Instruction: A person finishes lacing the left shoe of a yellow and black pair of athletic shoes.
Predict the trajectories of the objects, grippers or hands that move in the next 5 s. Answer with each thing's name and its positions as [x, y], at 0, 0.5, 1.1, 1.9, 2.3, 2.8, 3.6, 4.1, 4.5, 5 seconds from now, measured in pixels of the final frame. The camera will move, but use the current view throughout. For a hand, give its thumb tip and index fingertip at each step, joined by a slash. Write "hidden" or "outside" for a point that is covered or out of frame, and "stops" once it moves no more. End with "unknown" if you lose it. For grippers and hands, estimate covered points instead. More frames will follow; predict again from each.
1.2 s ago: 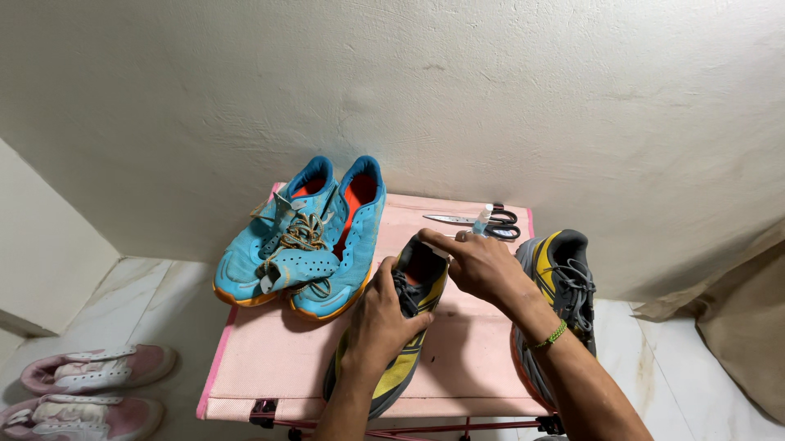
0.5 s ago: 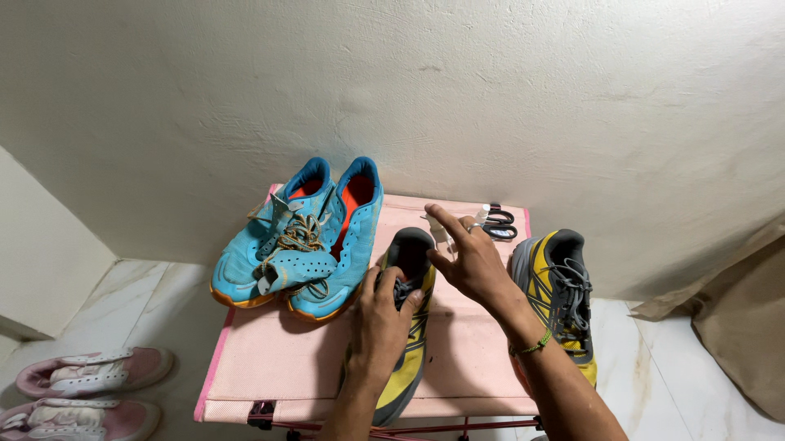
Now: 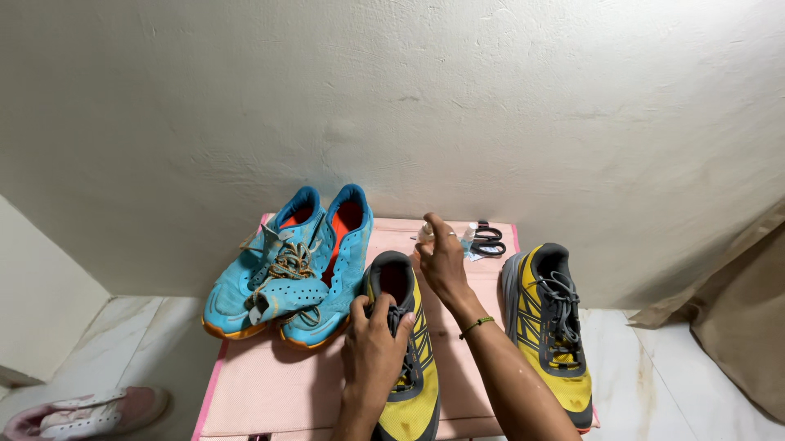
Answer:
yellow and black athletic shoe: [402, 352] [401, 353] [404, 350] [404, 348] [404, 347] [404, 347] [404, 347] [417, 359] stops
small white sachet: [476, 255] [476, 255] hidden hidden hidden hidden hidden [430, 272] [422, 280] [412, 290]
left hand: [411, 316]/[394, 306] [411, 317]/[394, 307] [410, 317]/[394, 306] [410, 317]/[392, 306] [410, 318]/[391, 306] [409, 317]/[390, 307] [409, 317]/[394, 309] [430, 328]/[400, 305] [436, 333]/[395, 290] [414, 330]/[395, 298]
right hand: [423, 245]/[426, 220] [420, 241]/[426, 196] [486, 264]/[484, 262] [472, 259]/[472, 259] [468, 261]/[466, 256] [470, 257]/[465, 246] [467, 264]/[470, 260] [441, 265]/[422, 259] [423, 275]/[414, 280] [417, 292]/[416, 278]

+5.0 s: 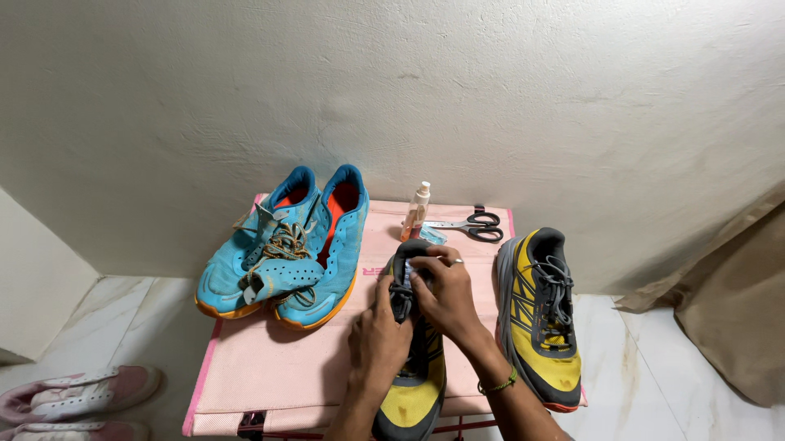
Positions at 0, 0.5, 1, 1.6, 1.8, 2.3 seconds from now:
yellow and black athletic shoe: [412, 343] [411, 338] [461, 320] [471, 316] [471, 318] [466, 311]
small white sachet: [408, 272] [467, 251] stops
left hand: [410, 311]/[391, 279] [414, 325]/[388, 274] [440, 340]/[436, 279] [440, 339]/[446, 308] [425, 331]/[432, 303] [371, 353]/[374, 310]
right hand: [413, 273]/[413, 260] [409, 311]/[417, 269] [449, 302]/[472, 254] [463, 297]/[481, 258] [459, 295]/[488, 256] [374, 361]/[384, 314]

